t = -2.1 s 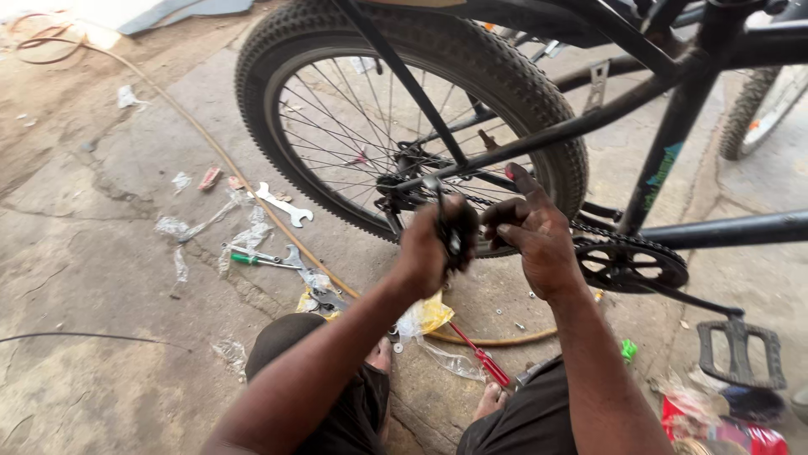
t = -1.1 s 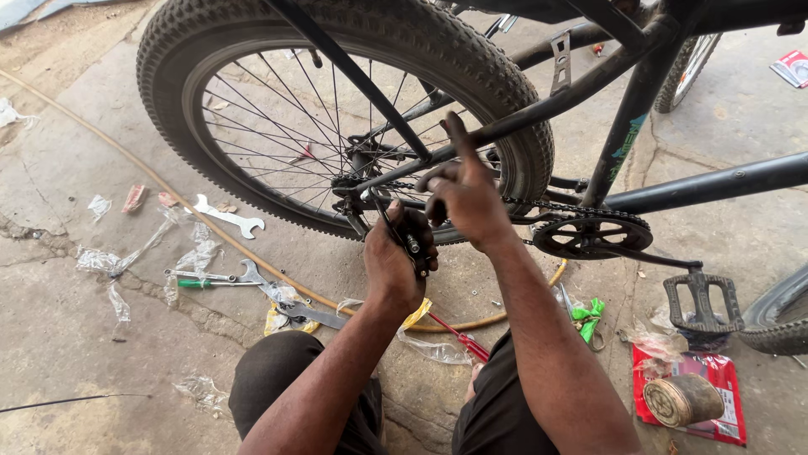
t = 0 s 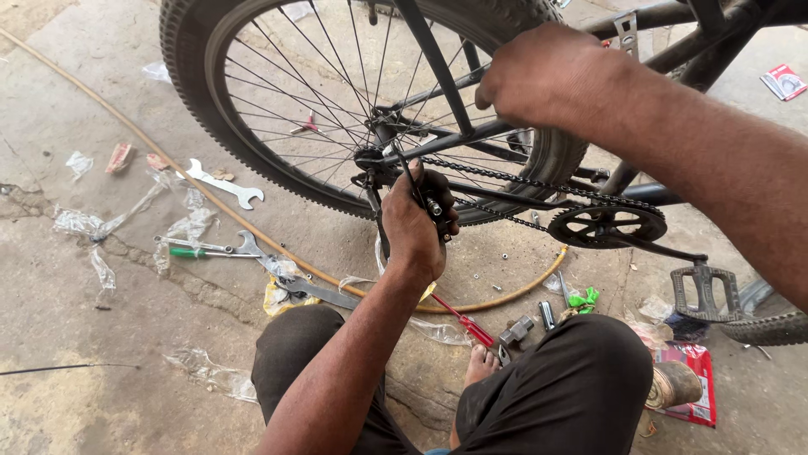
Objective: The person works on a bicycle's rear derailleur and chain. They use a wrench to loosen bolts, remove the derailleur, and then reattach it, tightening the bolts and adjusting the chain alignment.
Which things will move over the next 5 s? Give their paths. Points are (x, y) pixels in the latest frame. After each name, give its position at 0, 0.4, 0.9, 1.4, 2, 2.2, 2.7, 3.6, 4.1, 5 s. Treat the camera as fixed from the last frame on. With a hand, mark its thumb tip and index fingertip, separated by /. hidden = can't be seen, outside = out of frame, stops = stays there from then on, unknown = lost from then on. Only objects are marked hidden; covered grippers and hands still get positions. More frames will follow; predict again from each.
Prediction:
black V-brake arm with pad: (427, 200) (426, 199) (423, 199) (424, 199) (416, 197) (412, 198) (423, 189) (464, 211) (466, 174) (465, 184)
left hand: (409, 165)/(439, 185) (409, 163)/(440, 183) (407, 166)/(436, 187) (407, 164)/(437, 185) (396, 161)/(430, 182) (391, 161)/(425, 183) (397, 161)/(427, 172) (476, 206)/(455, 194) (450, 172)/(439, 168) (458, 183)/(471, 178)
right hand: (511, 105)/(491, 102) (536, 98)/(536, 81) (524, 152)/(504, 93) (490, 183)/(520, 109) (480, 152)/(516, 88) (498, 148)/(537, 90) (486, 153)/(515, 84) (474, 222)/(460, 190) (467, 209)/(507, 151) (494, 209)/(521, 152)

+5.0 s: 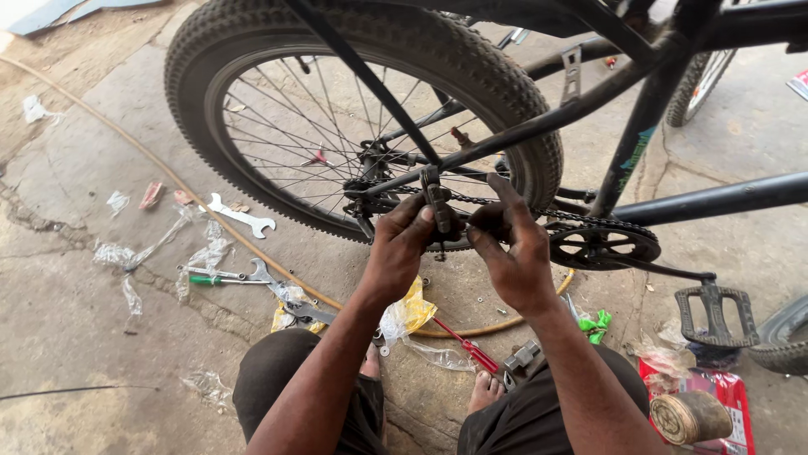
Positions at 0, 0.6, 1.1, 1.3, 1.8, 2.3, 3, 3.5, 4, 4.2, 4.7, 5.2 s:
black V-brake arm with pad: (438, 209) (418, 161) (423, 163) (418, 162) (416, 157) (414, 158) (424, 160) (426, 158) (430, 147) (426, 155) (434, 139) (432, 144)
left hand: (430, 209)/(447, 202) (411, 157)/(420, 149) (414, 157)/(418, 152) (411, 158)/(416, 157) (411, 150)/(413, 152) (410, 152)/(413, 156) (417, 154)/(415, 127) (416, 150)/(419, 126) (430, 147)/(420, 134) (436, 163)/(425, 146) (455, 145)/(434, 150) (427, 133)/(418, 145)
right hand: (469, 232)/(489, 176) (450, 230)/(449, 207) (420, 258)/(416, 235) (415, 260)/(408, 237) (417, 258)/(401, 236) (414, 260)/(400, 235) (410, 260)/(406, 235) (411, 260)/(407, 234) (425, 225)/(429, 215) (431, 209)/(434, 198) (435, 186)/(437, 178) (435, 171)/(441, 142)

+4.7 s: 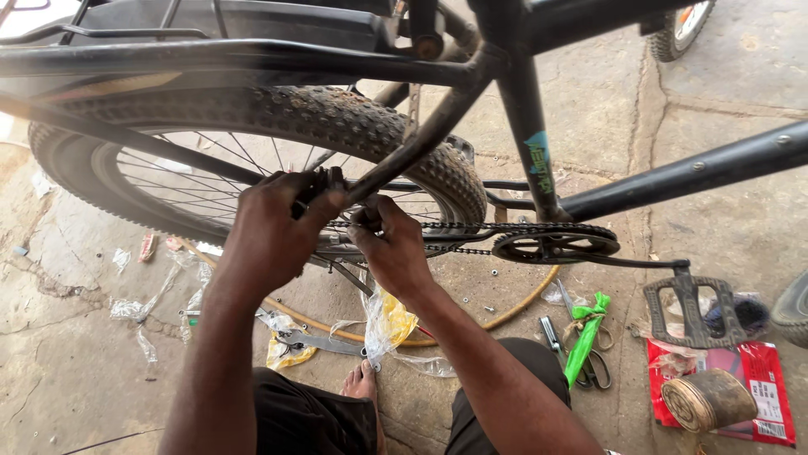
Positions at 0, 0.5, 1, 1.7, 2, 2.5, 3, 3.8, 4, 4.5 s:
black V-brake arm with pad: (316, 193) (330, 189) (333, 198) (347, 204) (324, 190) (323, 214) (336, 219) (330, 205) stops
left hand: (337, 197)/(327, 200) (315, 183)/(317, 193) (323, 183)/(326, 180) (456, 382)/(452, 372) (474, 371)/(470, 359) (476, 360)/(475, 346) (376, 335)/(378, 329) (320, 182)/(325, 172) (332, 185)/(332, 178) (327, 192)/(334, 171)
right hand: (353, 228)/(356, 217) (352, 210)/(351, 176) (352, 209)/(346, 181) (386, 203)/(384, 174) (377, 204)/(378, 159) (416, 207)/(382, 181) (390, 222)/(393, 201) (336, 243)/(349, 203) (350, 235)/(354, 204) (345, 237)/(351, 184)

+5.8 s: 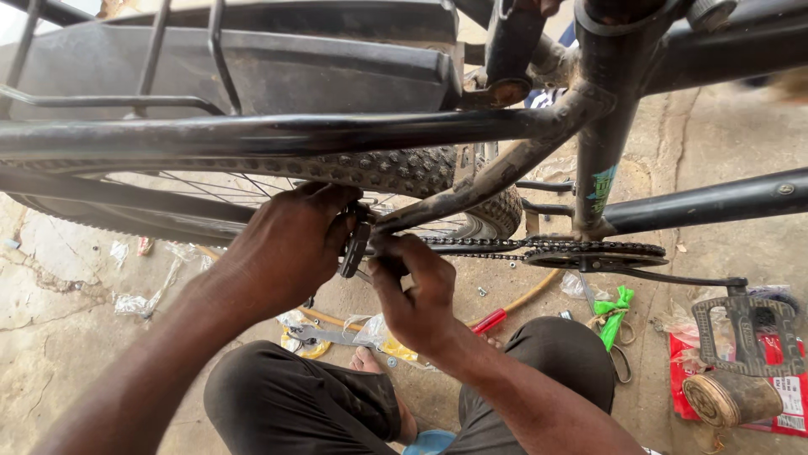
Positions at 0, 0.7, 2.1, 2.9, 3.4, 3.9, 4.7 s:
left hand: (351, 220)/(353, 205) (353, 216)/(354, 229) (364, 287)/(354, 206) (362, 283)/(363, 218) (329, 234)/(355, 209) (348, 234)/(374, 215) (337, 228)/(365, 216)
right hand: (375, 262)/(376, 248) (322, 290)/(311, 300) (346, 280)/(335, 272) (331, 294)/(321, 275) (335, 292)/(319, 278) (332, 289)/(318, 291) (325, 304)/(316, 302)

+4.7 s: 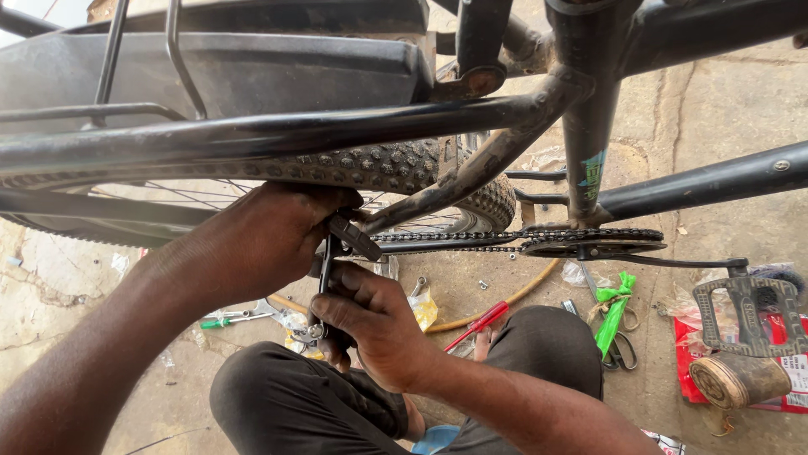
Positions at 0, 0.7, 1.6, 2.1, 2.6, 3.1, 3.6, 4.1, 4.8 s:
black V-brake arm with pad: (333, 249) (332, 251) (335, 244) (344, 226) (332, 226) (331, 225) (329, 226) (340, 218) (345, 212)
left hand: (331, 226)/(360, 214) (334, 229)/(354, 211) (322, 215)/(327, 210) (349, 234)/(329, 196) (353, 229)/(329, 199) (352, 225)/(348, 194) (347, 220)/(350, 207) (360, 244)/(348, 179) (340, 233)/(349, 191)
right hand: (323, 304)/(315, 302) (336, 311)/(331, 288) (332, 338)/(344, 301) (346, 310)/(363, 278) (394, 266)/(390, 251) (376, 237)/(367, 203) (379, 242)/(373, 208) (374, 237)/(373, 220) (379, 242)/(401, 214)

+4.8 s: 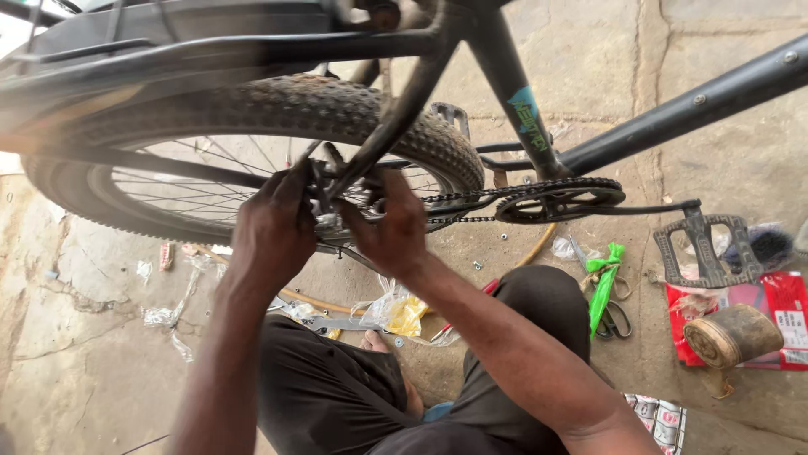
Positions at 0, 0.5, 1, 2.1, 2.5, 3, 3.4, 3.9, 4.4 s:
black V-brake arm with pad: (316, 187) (340, 203) (349, 192) (363, 193) (373, 188) (353, 170) stops
left hand: (305, 197)/(311, 159) (317, 222)/(311, 211) (370, 229)/(350, 193) (390, 222)/(376, 173) (385, 218)/(375, 182) (363, 208)/(359, 178) (354, 205)/(347, 173) (349, 202)/(342, 182) (320, 189)/(334, 179)
right hand: (338, 203)/(356, 178) (354, 230)/(378, 206) (401, 225)/(420, 181) (441, 226)/(477, 155) (443, 217)/(463, 192) (451, 183)/(462, 171) (401, 182)/(406, 161) (395, 202)/(392, 194) (403, 212)/(406, 199)

